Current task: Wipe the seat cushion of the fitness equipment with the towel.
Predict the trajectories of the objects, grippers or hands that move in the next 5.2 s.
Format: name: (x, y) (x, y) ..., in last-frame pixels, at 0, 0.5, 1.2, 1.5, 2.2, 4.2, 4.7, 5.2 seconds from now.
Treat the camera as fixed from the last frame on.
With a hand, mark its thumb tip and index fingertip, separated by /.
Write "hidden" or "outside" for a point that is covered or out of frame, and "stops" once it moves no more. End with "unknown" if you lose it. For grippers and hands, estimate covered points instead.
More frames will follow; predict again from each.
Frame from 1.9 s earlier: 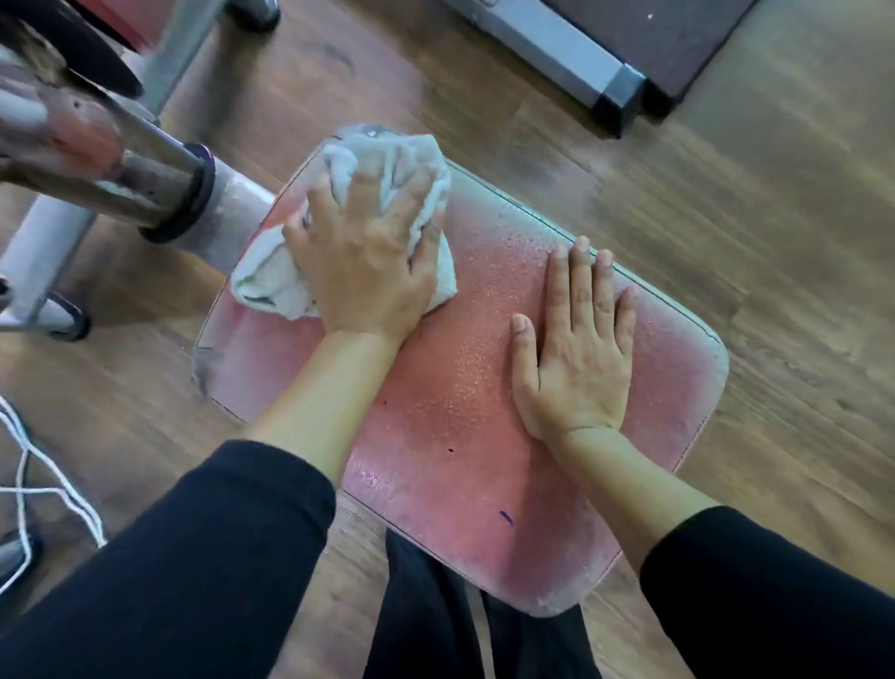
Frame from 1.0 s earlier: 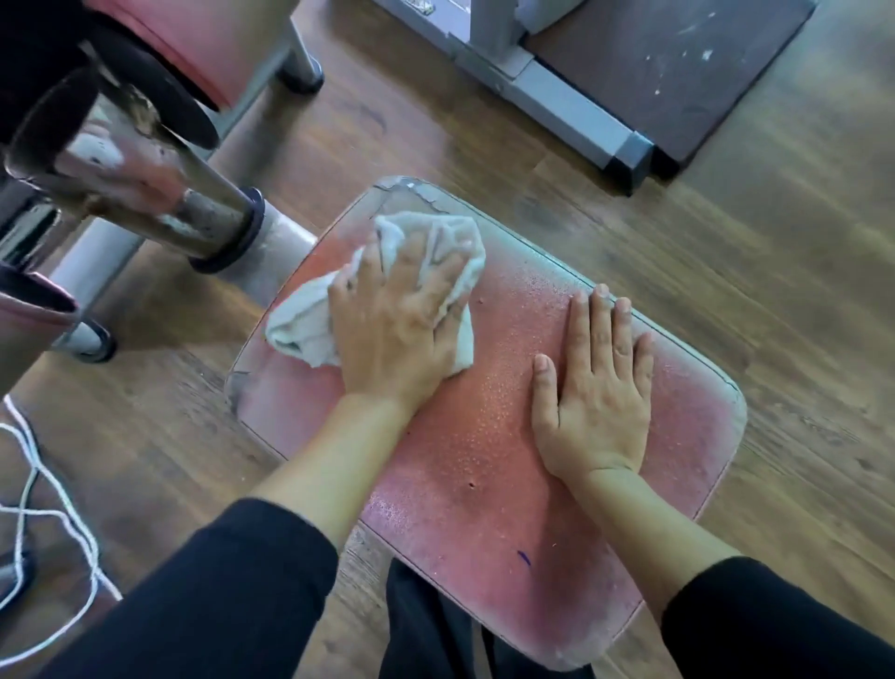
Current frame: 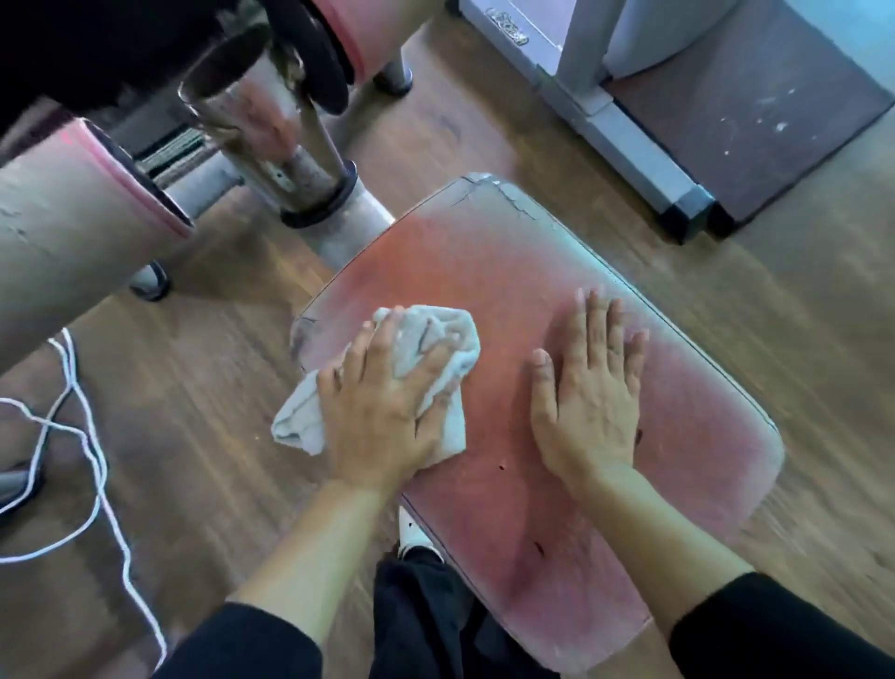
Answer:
white towel: (385, 381) (343, 359) (500, 281) (516, 263) (465, 449) (532, 453) (550, 422) (616, 453)
left hand: (442, 375)/(444, 335) (387, 328)/(374, 296) (566, 273)/(561, 233) (579, 269)/(585, 235) (529, 457)/(538, 414) (594, 477)/(615, 442) (659, 439)/(603, 377) (684, 424)/(662, 346)
right hand: (546, 348)/(588, 293) (535, 351)/(573, 296) (655, 399)/(710, 357) (673, 407)/(727, 367) (636, 442)/(687, 395) (698, 483)/(758, 438) (700, 479)/(756, 435) (718, 471)/(758, 425)

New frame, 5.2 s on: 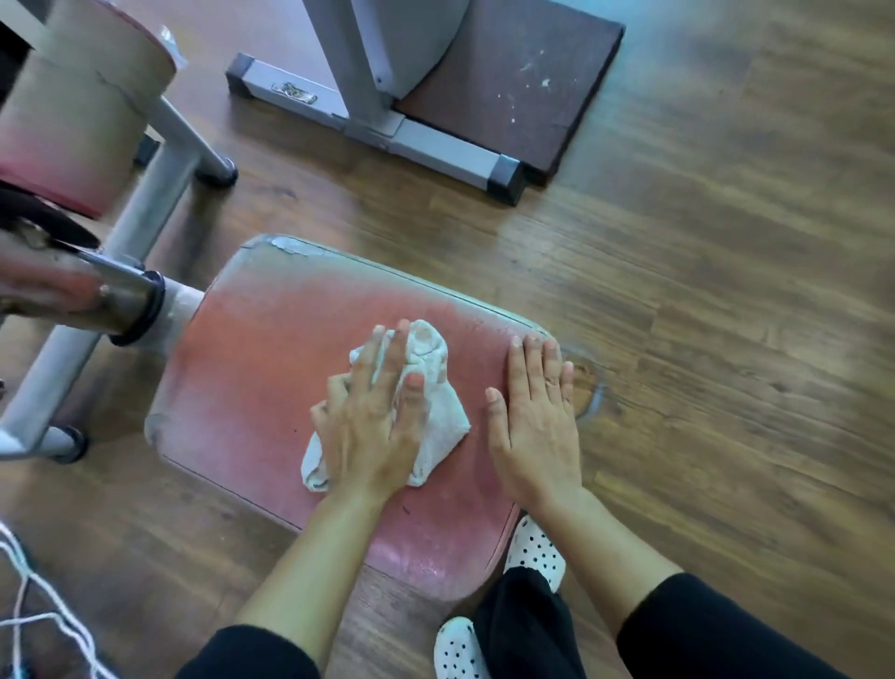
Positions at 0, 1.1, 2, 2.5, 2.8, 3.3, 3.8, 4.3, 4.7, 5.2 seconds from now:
white towel: (396, 409) (459, 404) (468, 459) (376, 493) (444, 515) (433, 549) (366, 504) (383, 505) (350, 609) (246, 493)
left hand: (411, 366)/(399, 315) (305, 365)/(298, 319) (291, 406)/(280, 350) (270, 455)/(262, 398) (266, 454)/(266, 398) (261, 462)/(263, 400) (254, 464)/(249, 395) (436, 533)/(398, 454) (405, 623)/(327, 565) (234, 521)/(209, 483)
right hand: (495, 385)/(523, 337) (421, 391)/(428, 349) (435, 448)/(446, 399) (333, 488)/(342, 440) (416, 494)/(423, 448) (404, 535)/(406, 489) (348, 475)/(362, 403) (478, 457)/(479, 409) (432, 509)/(422, 442) (391, 561)/(392, 472)

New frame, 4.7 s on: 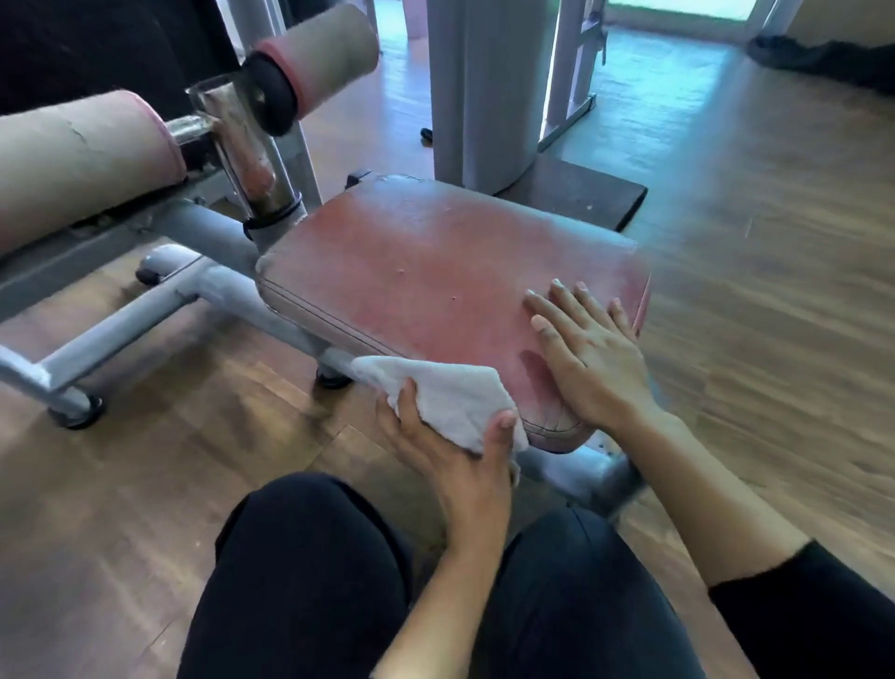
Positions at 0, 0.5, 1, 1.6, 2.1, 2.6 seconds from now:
white towel: (445, 402) (332, 334) (386, 371) (288, 315) (337, 310) (352, 294)
left hand: (515, 405)/(421, 366) (335, 311)/(293, 330) (364, 350)/(370, 363) (271, 277)/(259, 307) (390, 301)/(341, 289) (405, 281)/(364, 296)
right hand: (544, 322)/(528, 286) (498, 358)/(497, 304) (493, 361)/(493, 300) (493, 356)/(492, 298) (502, 346)/(501, 301) (576, 236)/(556, 222)

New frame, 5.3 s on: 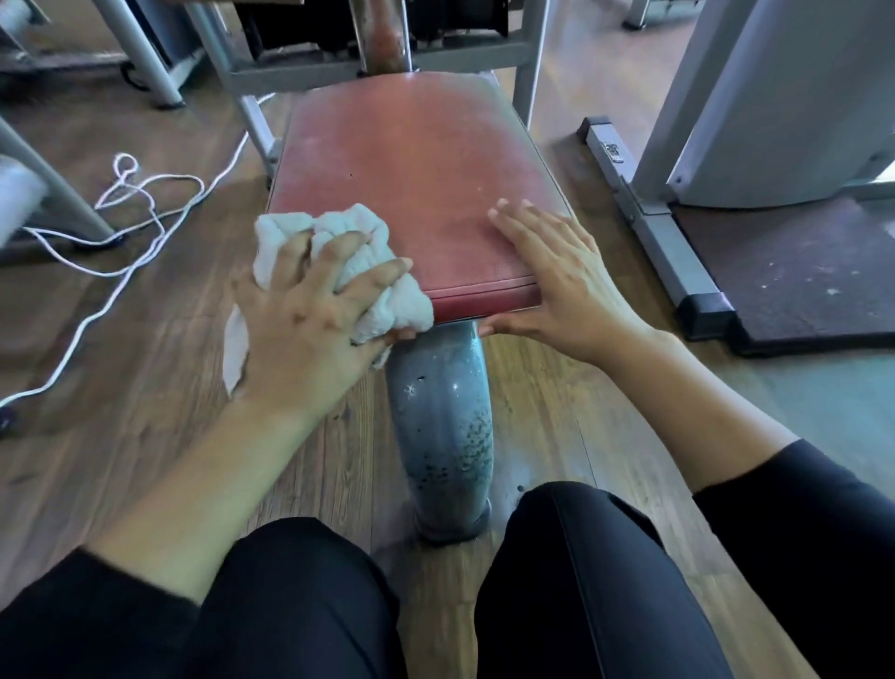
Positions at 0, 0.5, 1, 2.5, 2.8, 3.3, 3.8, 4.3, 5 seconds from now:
white towel: hidden (431, 271) (367, 265) outside (533, 158) (523, 194) (554, 225) (540, 220) (495, 160)
right hand: (474, 325)/(496, 210) (524, 315)/(547, 211) (527, 315)/(561, 216) outside (563, 91)/(512, 51) (523, 165)/(477, 123) (527, 159)/(476, 119) (525, 152)/(474, 107) (502, 136)/(469, 86)

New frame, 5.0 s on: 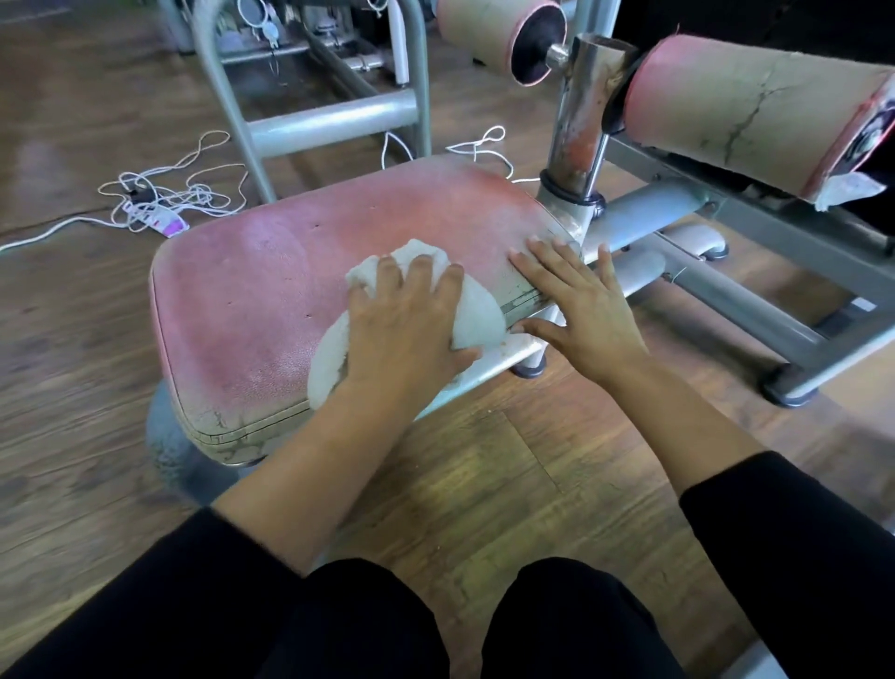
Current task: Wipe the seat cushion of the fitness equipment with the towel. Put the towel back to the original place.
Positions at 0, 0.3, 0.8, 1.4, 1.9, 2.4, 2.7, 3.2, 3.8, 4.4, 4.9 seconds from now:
white towel: (408, 319) (313, 367) (357, 340) (282, 338) hidden hidden hidden outside outside outside outside
left hand: (476, 348)/(450, 256) (394, 403)/(364, 320) (420, 386)/(409, 300) (324, 306)/(302, 293) unknown
right hand: (512, 319)/(515, 246) (513, 320)/(515, 246) (512, 320)/(516, 250) (443, 326)/(460, 283) unknown

